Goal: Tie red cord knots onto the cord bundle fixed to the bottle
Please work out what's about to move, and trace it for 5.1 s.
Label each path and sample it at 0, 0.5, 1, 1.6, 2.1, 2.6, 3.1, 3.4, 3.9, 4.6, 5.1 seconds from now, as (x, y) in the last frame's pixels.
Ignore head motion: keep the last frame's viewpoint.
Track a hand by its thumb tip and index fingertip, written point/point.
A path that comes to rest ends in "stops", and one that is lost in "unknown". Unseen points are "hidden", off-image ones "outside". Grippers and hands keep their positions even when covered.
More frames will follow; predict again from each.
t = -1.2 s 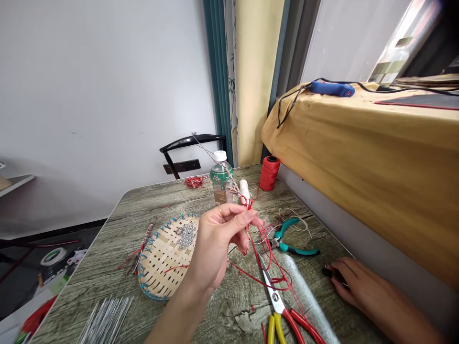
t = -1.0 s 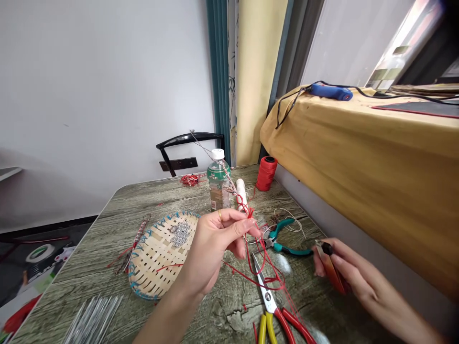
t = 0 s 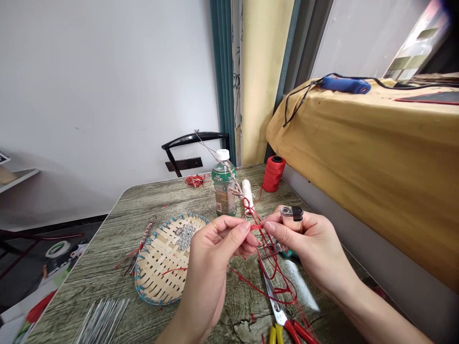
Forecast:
orange and black lighter: (292, 218) (289, 215) (286, 222) (290, 221) (285, 219) (278, 226) (276, 230) (279, 224) (331, 205) (322, 232) (313, 224)
left hand: (250, 224)/(254, 230) (251, 222)/(254, 228) (255, 222)/(255, 221) (261, 228)/(262, 226) (248, 221)/(248, 222) (249, 221)/(249, 222) (253, 223)/(253, 222) (252, 225)/(252, 224) (257, 227)/(258, 228) (262, 236)/(265, 242) (262, 237)/(265, 242)
right hand: (266, 224)/(277, 241) (264, 224)/(270, 238) (289, 201)/(274, 232) (261, 230)/(261, 236) (287, 200)/(279, 231) (273, 208)/(273, 229) (272, 211)/(281, 237) (274, 210)/(274, 230) (287, 210)/(284, 215) (275, 229)/(271, 228) (276, 224)/(277, 229)

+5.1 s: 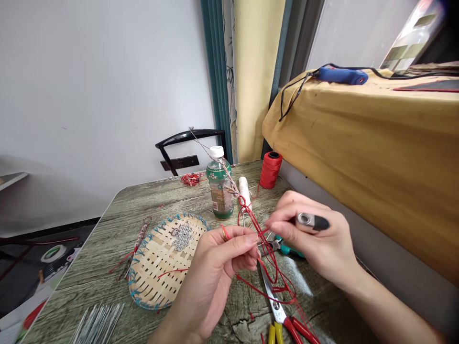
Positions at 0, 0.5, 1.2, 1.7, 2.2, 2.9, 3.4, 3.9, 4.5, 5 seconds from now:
orange and black lighter: (311, 222) (327, 203) (294, 206) (285, 218) (280, 220) (278, 227) (305, 213) (314, 210) (321, 209) (300, 210)
red knotting cord: (263, 243) (264, 245) (263, 244) (263, 243) (258, 229) (258, 228) (261, 232) (265, 241) (265, 241) (257, 239)
left hand: (258, 237)/(261, 243) (266, 243)/(268, 252) (260, 231)/(262, 240) (256, 232)/(258, 239) (244, 237)/(253, 231) (243, 237)/(254, 227) (251, 235)/(261, 233) (264, 238)/(267, 241) (259, 238)/(263, 244) (236, 217)/(237, 219)
right hand: (272, 223)/(273, 228) (278, 217)/(277, 226) (269, 214)/(287, 229) (288, 199)/(284, 241) (276, 203)/(284, 237) (272, 206)/(288, 241) (273, 218)/(274, 226) (277, 217)/(278, 227) (275, 222)/(277, 224) (300, 215)/(299, 225)

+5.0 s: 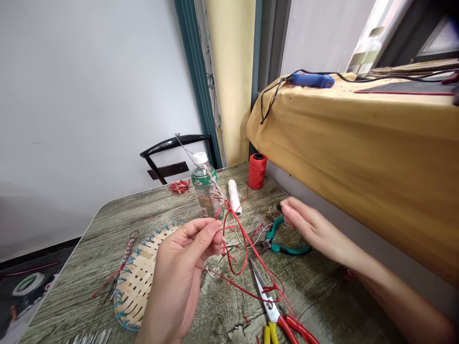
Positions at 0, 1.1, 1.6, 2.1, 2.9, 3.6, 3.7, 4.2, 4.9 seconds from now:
orange and black lighter: (283, 208) (297, 278) stops
red knotting cord: (240, 242) (258, 263) (252, 260) (240, 225) (241, 231) stops
left hand: (219, 222)/(221, 224) (254, 260)/(253, 260) (229, 278)/(225, 270) (177, 274)/(175, 269) (240, 228)/(240, 228) stops
right hand: (283, 214)/(284, 222) (263, 315)/(257, 242) (288, 235)/(278, 245) (312, 193)/(301, 192) (245, 236)/(254, 250) (248, 229)/(249, 242) (246, 231)/(244, 232) (240, 241)/(239, 243) (248, 235)/(251, 228)

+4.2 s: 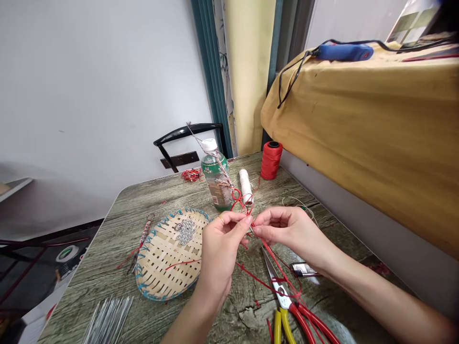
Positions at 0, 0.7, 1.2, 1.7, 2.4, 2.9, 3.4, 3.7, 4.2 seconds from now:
red knotting cord: (252, 222) (256, 220) (256, 220) (257, 223) (257, 222) (262, 227) (265, 230) (264, 228) (262, 218)
left hand: (252, 217)/(250, 219) (252, 218)/(253, 217) (250, 218)/(246, 213) (251, 222)/(252, 216) (256, 222)/(259, 219) (251, 230)/(252, 227) (284, 307)/(287, 291) (286, 263)/(293, 273) (244, 213)/(246, 218)
right hand: (255, 228)/(253, 230) (263, 222)/(266, 216) (260, 223)/(264, 219) (261, 222)/(260, 209) (260, 224)/(254, 220) (278, 232)/(276, 235) (276, 238)/(278, 244) (270, 243)/(270, 251) (286, 212)/(272, 212)

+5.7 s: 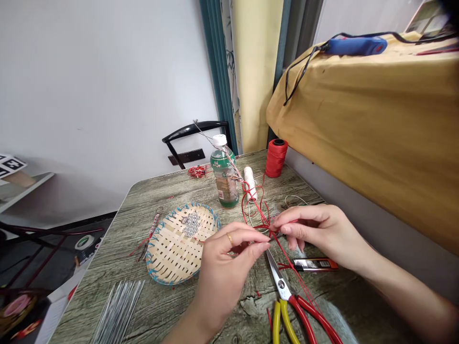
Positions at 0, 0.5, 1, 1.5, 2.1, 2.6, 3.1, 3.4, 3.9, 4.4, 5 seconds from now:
left hand: (267, 242)/(273, 243) (256, 253)/(266, 254) (250, 247)/(259, 246) (260, 260)/(273, 258) (275, 242)/(282, 234) (246, 220)/(256, 220) (234, 217)/(242, 225) (235, 222)/(244, 223) (270, 269)/(275, 237) (279, 263)/(295, 256) (263, 247)/(255, 236)
right hand: (280, 230)/(272, 230) (281, 229)/(280, 223) (288, 260)/(289, 260) (290, 272)/(272, 274) (294, 265)/(279, 246) (271, 206)/(265, 201) (284, 194)/(292, 211) (286, 194)/(279, 199) (287, 270)/(281, 263) unknown

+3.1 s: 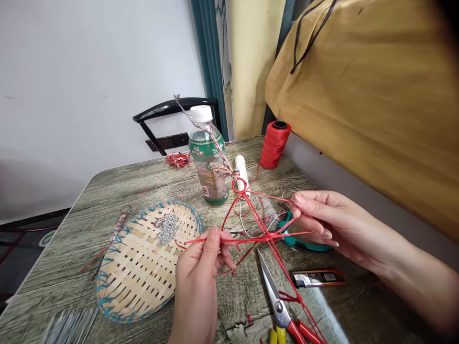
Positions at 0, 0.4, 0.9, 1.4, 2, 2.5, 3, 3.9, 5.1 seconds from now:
red knotting cord: (265, 235) (265, 237) (273, 251) (274, 256) (273, 251) (267, 241) (262, 232) (267, 248) (274, 274)
left hand: (219, 230)/(230, 239) (221, 238)/(233, 238) (272, 319)/(287, 280) (289, 316)/(319, 314) (261, 280)/(248, 257) (245, 229)/(252, 230) (218, 224)/(217, 248) (159, 246)/(164, 242) (232, 278)/(234, 264)
right hand: (292, 198)/(303, 223) (296, 199)/(283, 203) outside unknown

